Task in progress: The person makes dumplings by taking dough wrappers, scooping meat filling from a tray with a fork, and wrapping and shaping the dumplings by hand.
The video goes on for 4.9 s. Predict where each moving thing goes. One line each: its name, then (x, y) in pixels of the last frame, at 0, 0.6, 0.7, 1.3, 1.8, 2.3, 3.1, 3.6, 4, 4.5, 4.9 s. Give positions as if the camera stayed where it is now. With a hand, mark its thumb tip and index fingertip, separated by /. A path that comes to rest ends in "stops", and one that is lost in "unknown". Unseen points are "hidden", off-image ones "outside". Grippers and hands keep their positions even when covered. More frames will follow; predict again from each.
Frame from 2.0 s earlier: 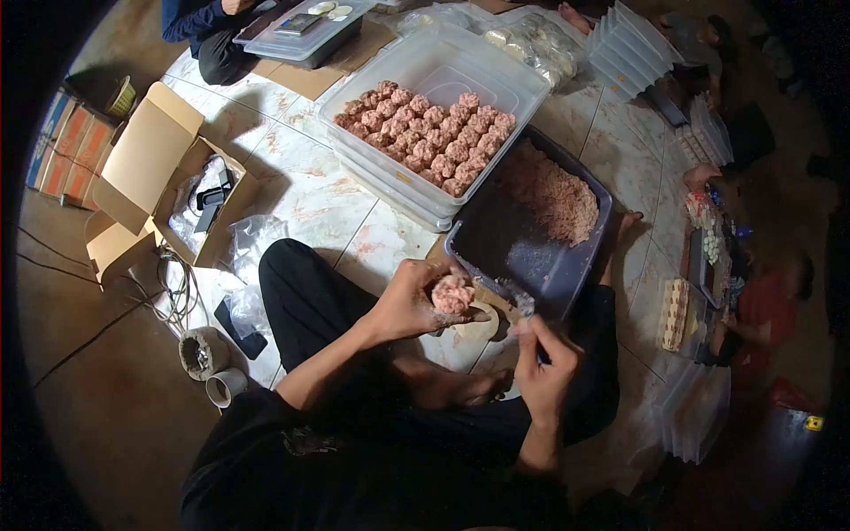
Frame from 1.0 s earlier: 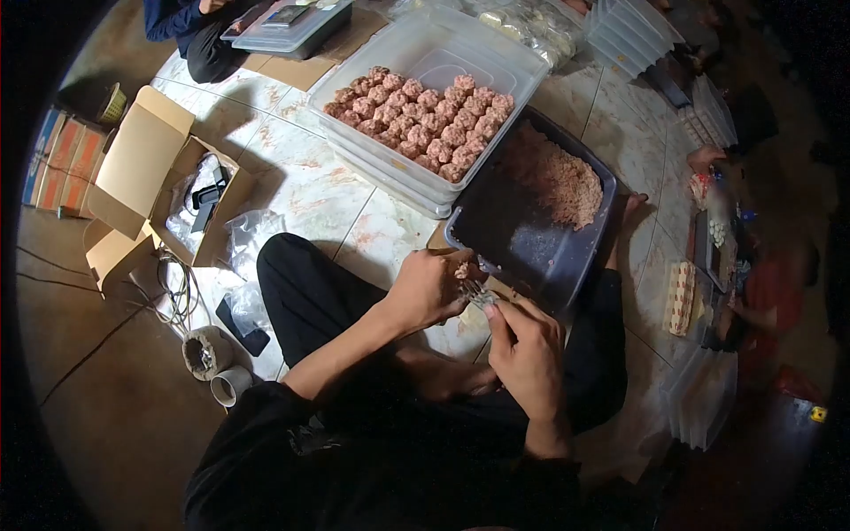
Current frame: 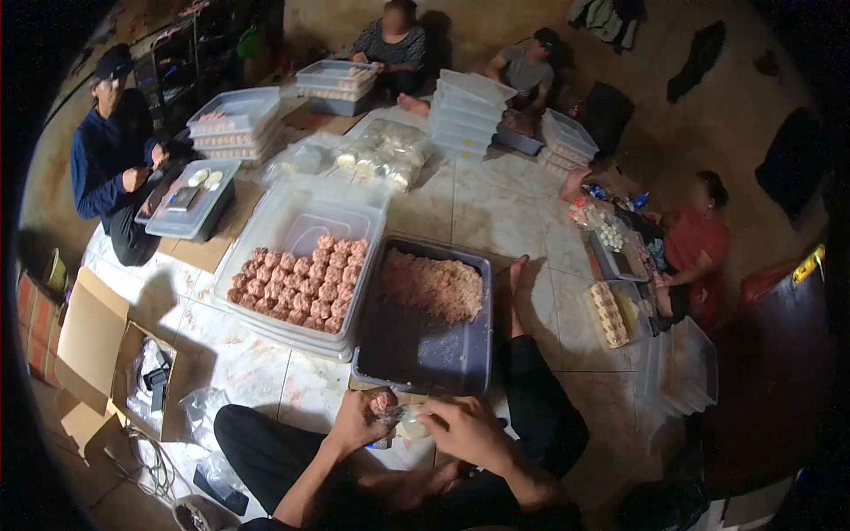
metal fork with blue handle: (409, 414) (404, 423) (424, 411) (434, 389) (420, 427) (414, 420) (425, 421) (431, 416) hidden hidden hidden
meat dumpling: (382, 402) (384, 408) (372, 398) (365, 404) (282, 395) (331, 405) (363, 412) stops
dumpling wrapper with meat filling: hidden hidden hidden hidden hidden hidden (416, 425) (354, 407) (361, 413) (347, 419) (336, 421)
left hand: (392, 417)/(388, 413) (392, 417)/(386, 406) (400, 412)/(389, 398) (387, 416)/(374, 407) (313, 384)/(300, 394) (357, 408)/(342, 403) (402, 401)/(426, 421) (337, 398)/(348, 395) (344, 400)/(359, 399) (330, 406)/(343, 402) (318, 407)/(332, 404)
right hand: (420, 420)/(422, 414) (419, 431)/(421, 423) (439, 415)/(441, 410) (430, 391)/(434, 387) (415, 431)/(425, 424) (419, 425)/(425, 423) (425, 429)/(429, 428) (433, 426)/(438, 420) (463, 333)/(465, 337) (453, 310)/(457, 314) (437, 317)/(442, 323)

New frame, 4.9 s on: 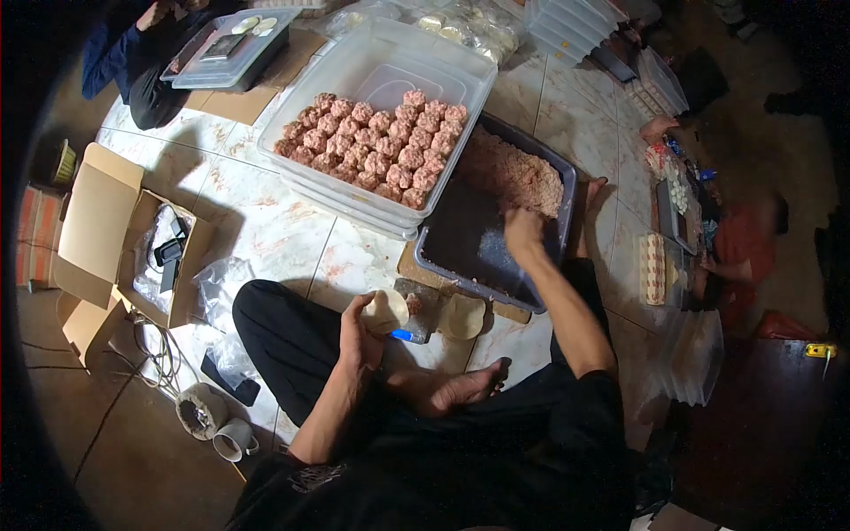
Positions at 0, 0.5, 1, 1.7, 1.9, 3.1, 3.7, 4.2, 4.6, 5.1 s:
metal fork with blue handle: hidden (524, 221) (514, 282) (503, 310) (471, 317) (469, 314) (535, 280) (491, 319) (503, 324) (491, 338)
dumpling wrapper with meat filling: (384, 312) (394, 314) (447, 277) (445, 295) (433, 299) (434, 309) (432, 284) (454, 309) (426, 286) (448, 326)
left hand: (366, 293)/(381, 290) (375, 300)/(389, 295) (444, 263)/(453, 263) (392, 259)/(451, 254) (396, 255)/(465, 273) (372, 262)/(432, 291) (470, 287)/(454, 271) (470, 326)/(465, 295) (491, 330)/(456, 280) (467, 331)/(458, 304)
right hand: (512, 213)/(514, 220) (530, 229)/(529, 231) (525, 290)/(523, 276) (520, 327)/(519, 308) (493, 335)/(488, 322) (480, 319)/(484, 308) (533, 292)/(526, 292) (497, 322)/(492, 316) (510, 340)/(504, 331) (492, 344)/(489, 333)

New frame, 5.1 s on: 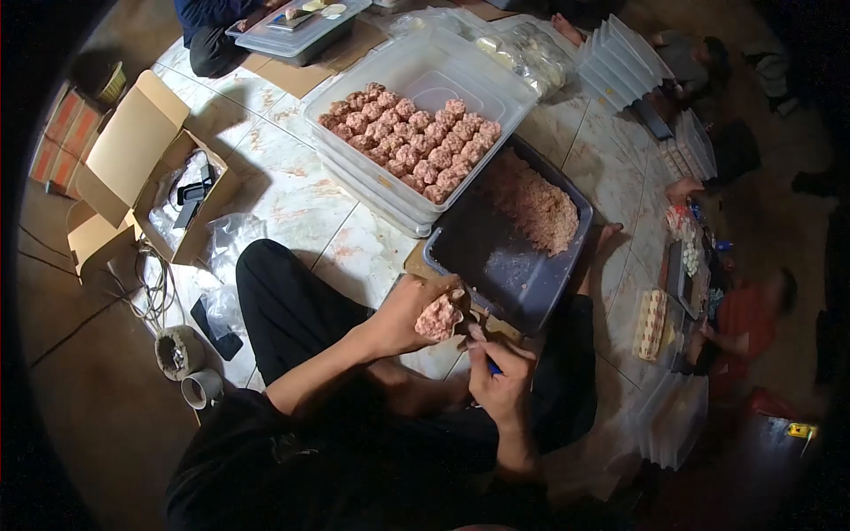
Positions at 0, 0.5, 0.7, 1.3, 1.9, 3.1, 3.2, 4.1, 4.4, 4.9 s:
metal fork with blue handle: (478, 337) (495, 317) (489, 332) (497, 316) (468, 311) (493, 309) (529, 268) (483, 301) (536, 209) (460, 296)
dumpling wrapper with meat filling: (440, 316) (449, 281) (426, 277) (445, 279) (452, 303) (448, 291) (439, 271) (438, 281) (428, 268) (436, 278)
left hand: (457, 325)/(454, 297) (475, 316)/(454, 282) (466, 311)/(450, 281) (465, 315)/(450, 285) (448, 303)/(440, 286) (452, 298)/(440, 284) (453, 297)/(442, 278) (444, 289)/(443, 278) (439, 287)/(435, 266) (434, 296)/(444, 271)
right hand: (477, 343)/(477, 332) (501, 338)/(499, 324) (490, 342)/(488, 335) (505, 334)/(506, 328) (475, 322)/(481, 329) (499, 318)/(506, 318) (535, 279)/(538, 279) (489, 308)/(495, 304) (543, 220)/(543, 224) (470, 308)/(477, 307)

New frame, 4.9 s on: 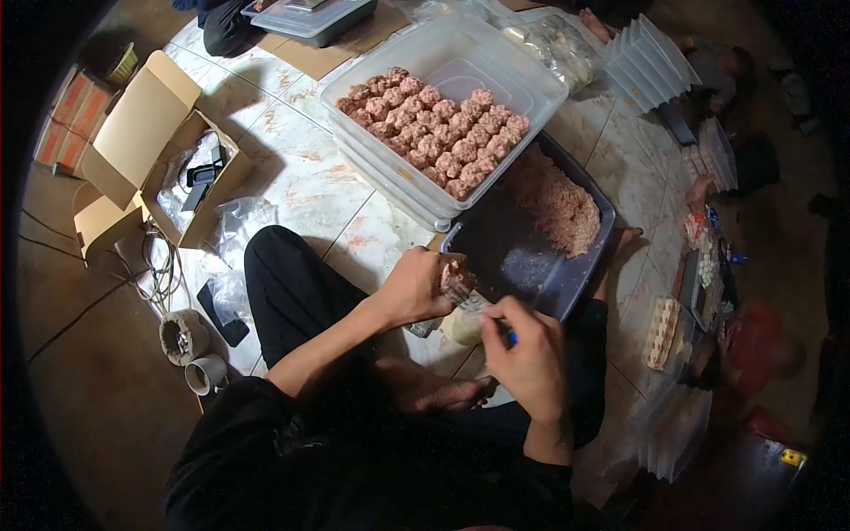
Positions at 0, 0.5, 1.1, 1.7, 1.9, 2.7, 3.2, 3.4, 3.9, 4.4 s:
metal fork with blue handle: (483, 309) (474, 291) (585, 234) (495, 323) (573, 322) (510, 312) (589, 244) (578, 242) (583, 266) (583, 266)
dumpling wrapper with meat filling: (454, 279) (447, 274) (426, 261) (470, 293) (467, 288) (457, 287) (373, 248) (379, 246) (369, 274) (393, 268)
left hand: (451, 297)/(462, 271) (457, 288)/(445, 271) (448, 278)/(426, 272) (467, 306)/(472, 271) (476, 303)/(465, 285) (465, 295)/(462, 284) (421, 246)/(392, 255) (420, 253)/(393, 257) (414, 271)/(388, 275) (407, 273)/(402, 259)
right hand: (489, 316)/(497, 315) (488, 301)/(498, 303) (588, 241)/(590, 240) (504, 338)/(509, 334) (577, 326)/(580, 322) (517, 328)/(523, 320) (587, 230)/(597, 229) (581, 241)/(587, 237) (406, 300)/(415, 279) (426, 291)/(425, 277)

